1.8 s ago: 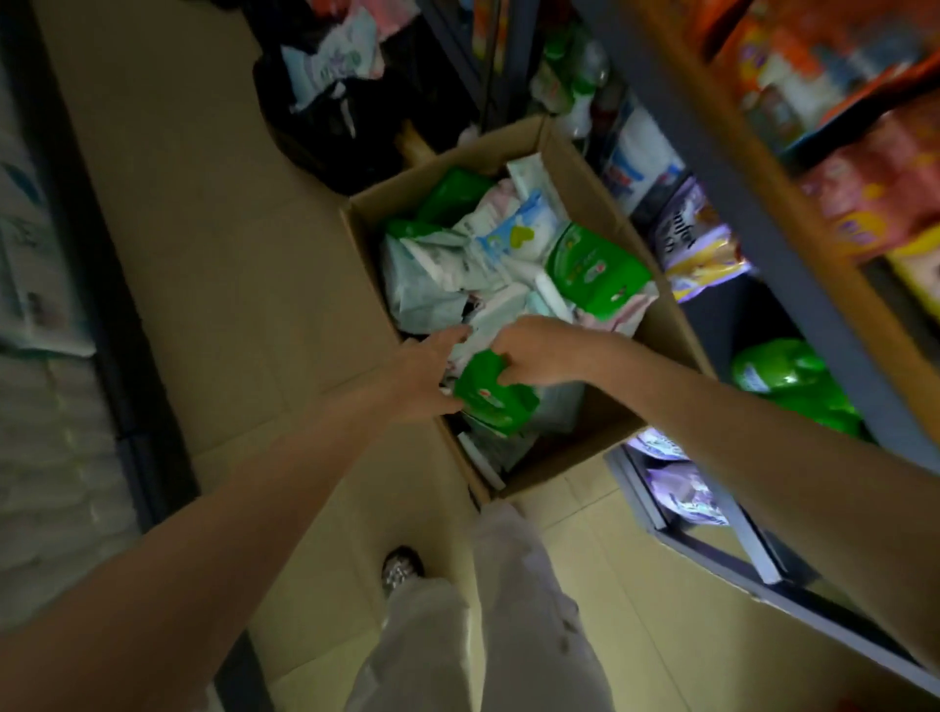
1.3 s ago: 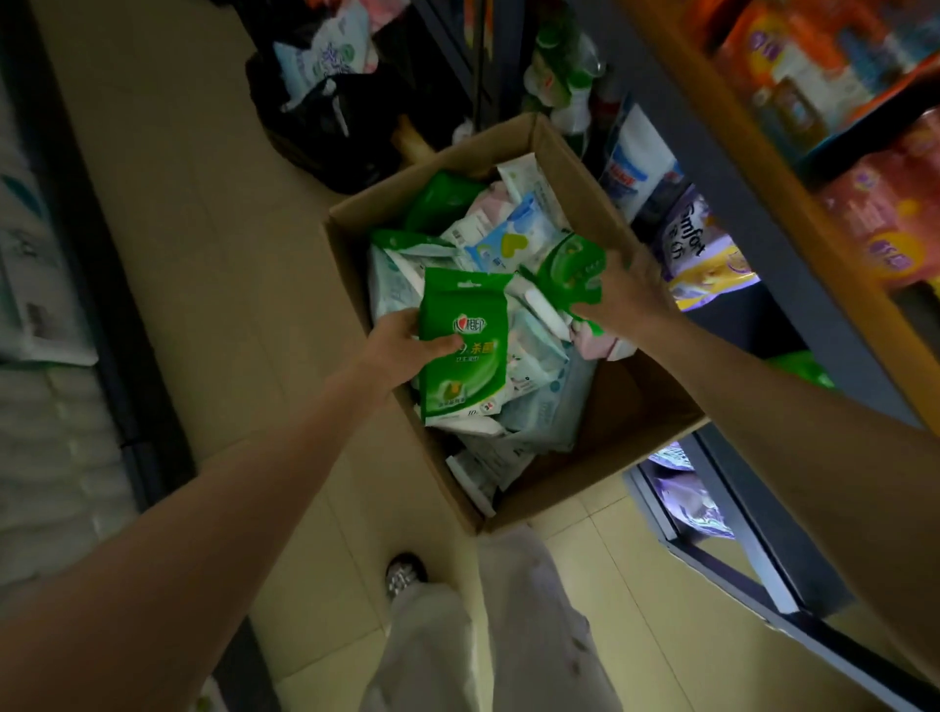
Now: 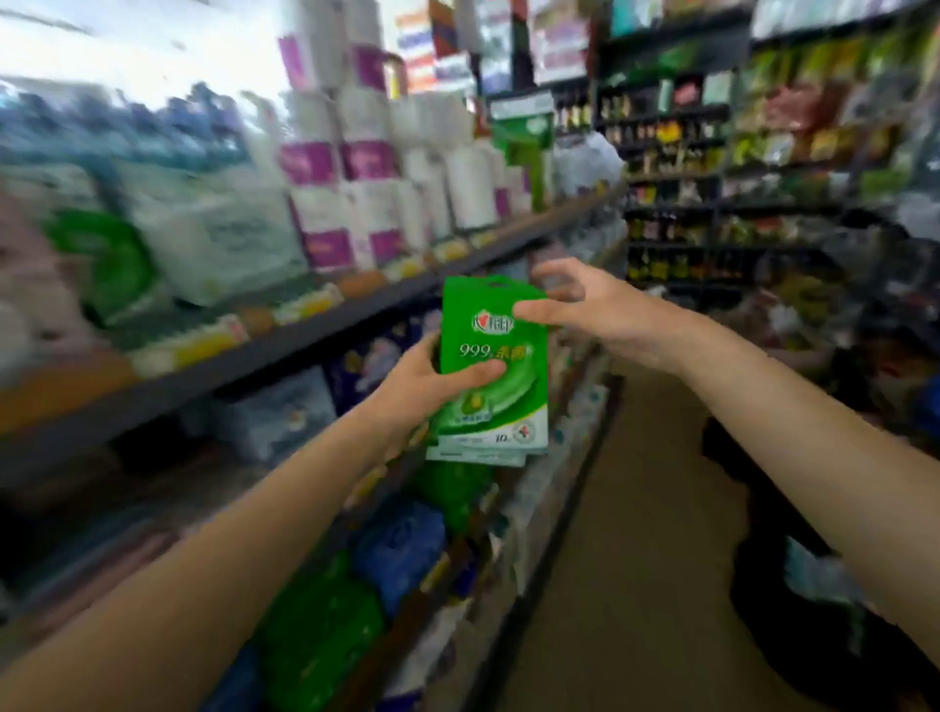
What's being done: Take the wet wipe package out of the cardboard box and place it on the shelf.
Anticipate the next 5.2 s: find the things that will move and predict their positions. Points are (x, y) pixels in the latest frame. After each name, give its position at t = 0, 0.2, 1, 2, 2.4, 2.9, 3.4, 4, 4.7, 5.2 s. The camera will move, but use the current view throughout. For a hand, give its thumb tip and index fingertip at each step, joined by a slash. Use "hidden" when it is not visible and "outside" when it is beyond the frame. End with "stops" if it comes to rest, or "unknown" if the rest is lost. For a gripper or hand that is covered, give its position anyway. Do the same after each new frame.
green wet wipe pack: (473, 457) (259, 310) hidden hidden hidden hidden hidden hidden hidden hidden
green wet wipe pack: (495, 364) (279, 199) (145, 266) (112, 257) stops
left hand: (503, 383)/(488, 353) (323, 228)/(295, 185) (45, 224)/(50, 223) (92, 223)/(103, 228) (530, 346)/(529, 342) outside outside outside outside outside
right hand: (505, 315)/(516, 280) (310, 211)/(308, 160) (103, 253)/(80, 182) (176, 269)/(142, 214) (568, 374)/(567, 360) outside outside outside outside outside

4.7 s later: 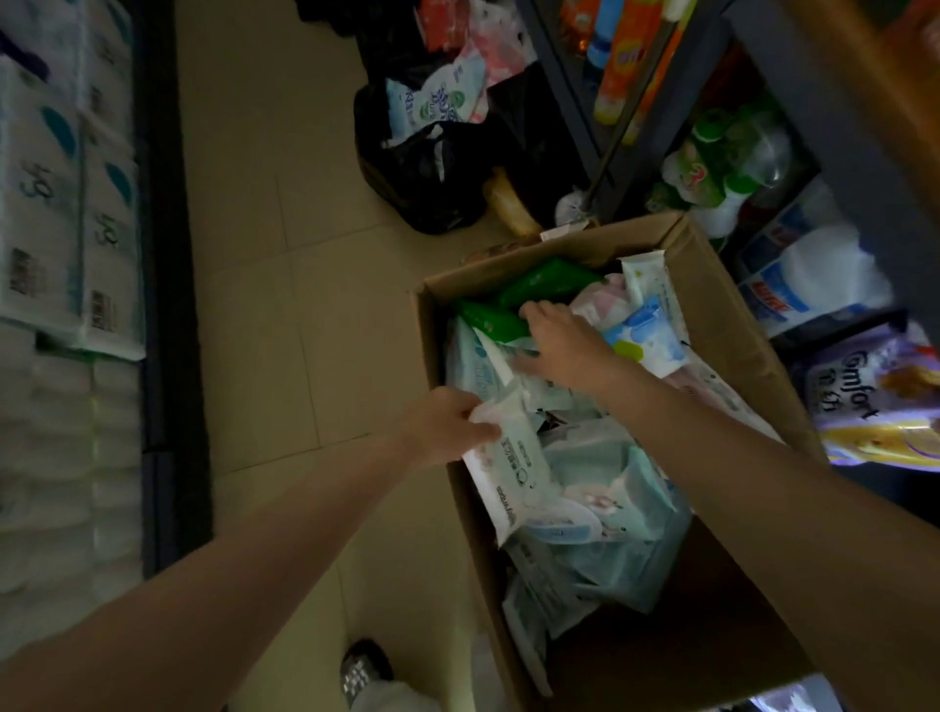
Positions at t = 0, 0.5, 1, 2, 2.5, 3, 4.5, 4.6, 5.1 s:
green wet wipe pack: (493, 321) (515, 312) (432, 333) hidden hidden hidden hidden hidden hidden
green wet wipe pack: (551, 282) (534, 294) (519, 304) hidden hidden hidden hidden hidden hidden
small white baby wipes pack: (508, 462) (486, 441) stops
left hand: (496, 419)/(491, 417) (487, 343)/(468, 274) (426, 339)/(417, 327) unknown
right hand: (514, 353)/(522, 314) (529, 279)/(517, 283) (543, 302)/(539, 275) unknown

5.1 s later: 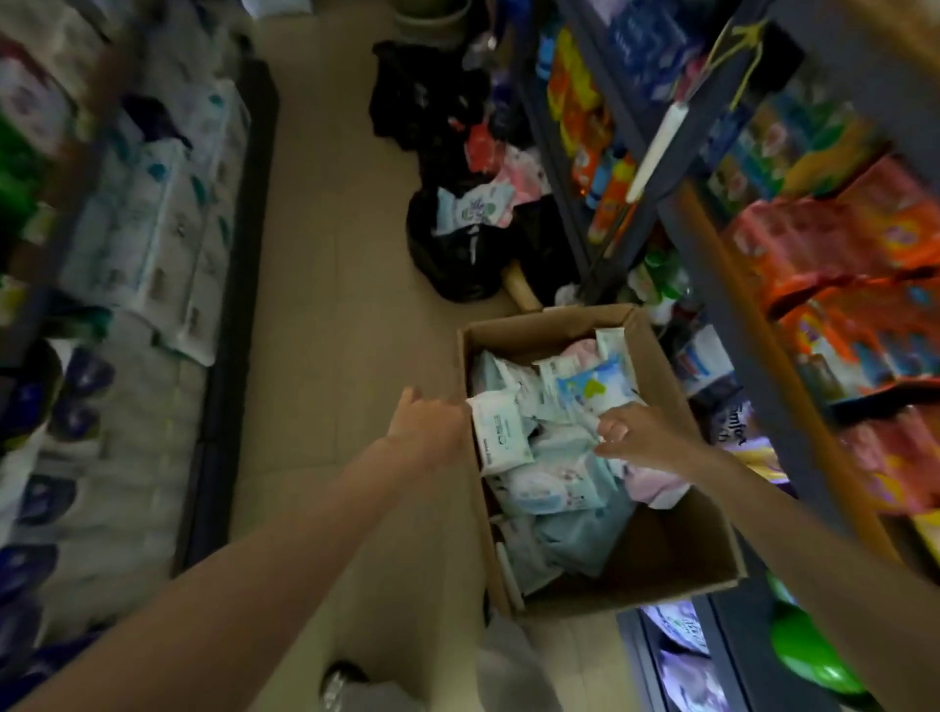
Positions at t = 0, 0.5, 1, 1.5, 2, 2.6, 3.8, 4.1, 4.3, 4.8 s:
small white baby wipes pack: (499, 430) (499, 437) (474, 394) (464, 399) (455, 371) (437, 378) hidden hidden hidden hidden
small white baby wipes pack: (521, 386) (521, 386) (525, 389) (538, 383) (487, 398) (469, 407) hidden hidden hidden hidden
small white baby wipes pack: (558, 376) (558, 376) (558, 376) (558, 376) (558, 376) (530, 365) hidden hidden hidden hidden
left hand: (454, 422)/(462, 414) (469, 435)/(474, 410) (471, 377)/(467, 375) (455, 373)/(457, 375) (492, 363)/(487, 371) (475, 385)/(468, 379) unknown
right hand: (591, 451)/(601, 446) (506, 426)/(495, 398) (510, 361)/(522, 368) (543, 368)/(552, 347) (496, 385)/(486, 373) (521, 385)/(526, 348) unknown

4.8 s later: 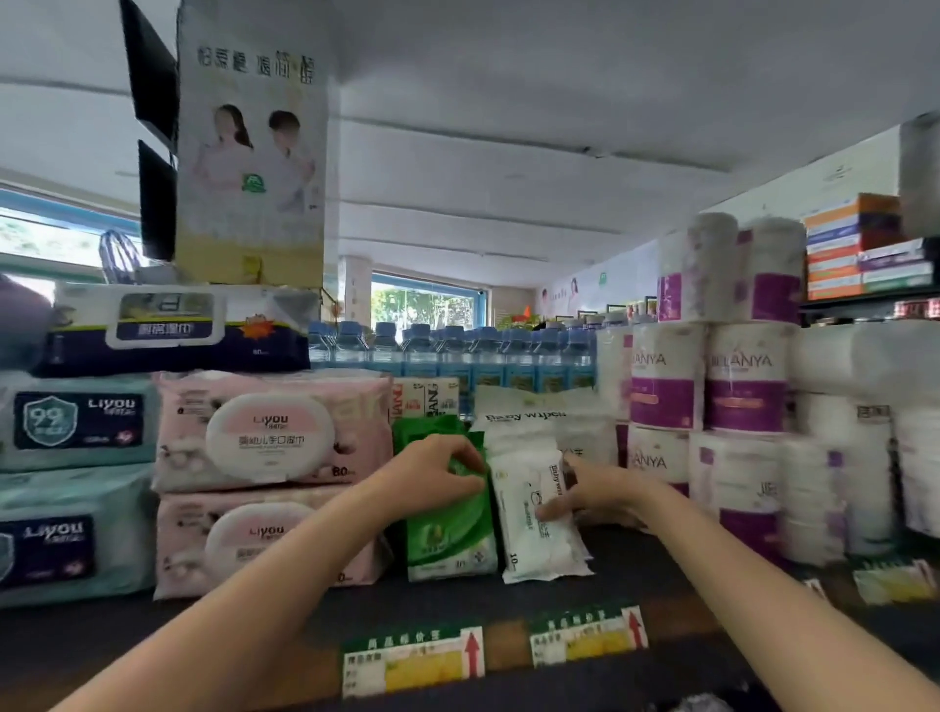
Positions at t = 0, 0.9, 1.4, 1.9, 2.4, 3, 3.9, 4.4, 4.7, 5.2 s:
small white baby wipes pack: (535, 504) hidden hidden hidden hidden hidden hidden hidden hidden (485, 593)

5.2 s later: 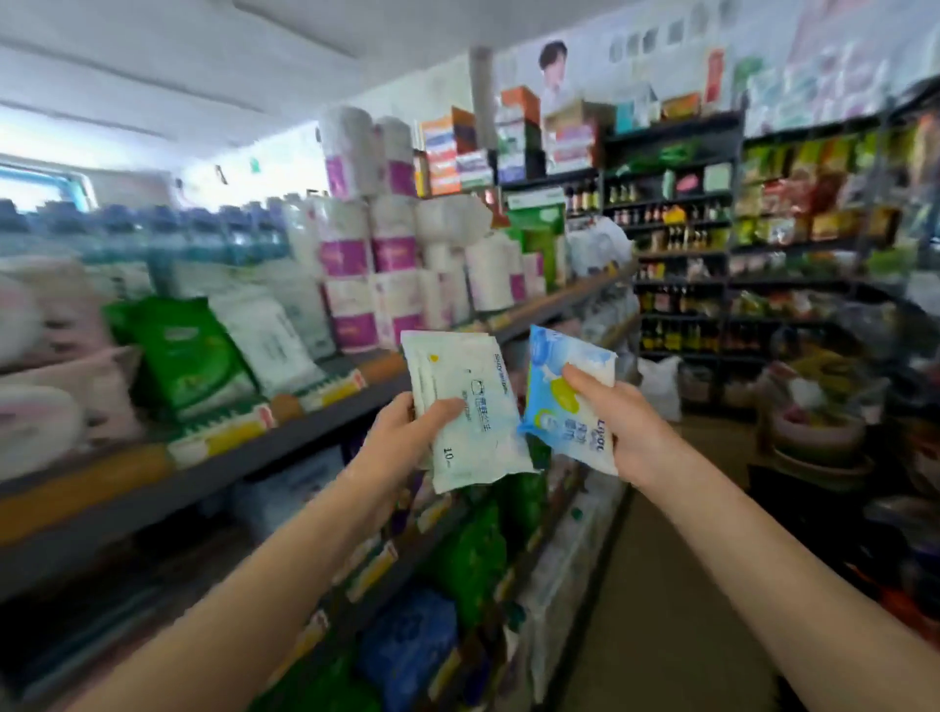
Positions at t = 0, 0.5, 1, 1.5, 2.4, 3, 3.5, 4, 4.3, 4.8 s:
small white baby wipes pack: (269, 342) (269, 342) (278, 352) (287, 361) hidden hidden hidden hidden hidden hidden
small white baby wipes pack: (411, 385) (289, 228) hidden hidden hidden hidden hidden hidden hidden hidden
small white baby wipes pack: (470, 410) (343, 239) (333, 289) (328, 315) hidden hidden hidden hidden hidden hidden
teal Liyou 99 wipes pack: outside outside outside outside outside outside outside outside outside (865, 532)
left hand: (457, 402)/(462, 399) (335, 243)/(341, 241) (281, 330)/(267, 285) (290, 340)/(305, 300) outside outside outside outside outside (836, 600)/(768, 490)
right hand: (558, 376)/(544, 385) (373, 184)/(326, 213) (315, 311)/(303, 276) (343, 323)/(349, 321) outside outside outside outside outside (824, 426)/(886, 439)

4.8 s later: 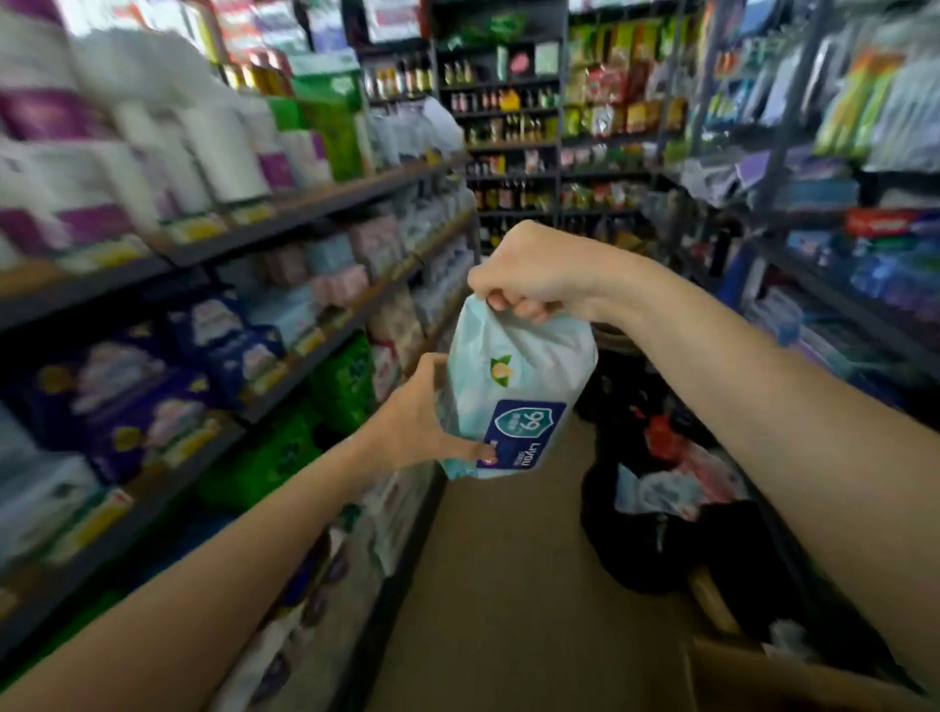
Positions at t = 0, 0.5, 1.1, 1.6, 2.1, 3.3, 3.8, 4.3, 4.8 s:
teal Liyou 99 wipes pack: (514, 389) outside hidden hidden hidden hidden hidden hidden hidden
large pale teal wipes pack with oval lid: outside outside outside outside outside outside outside outside (760, 693)
left hand: (499, 452)/(465, 364) outside unknown
right hand: (477, 291)/(509, 296) outside unknown

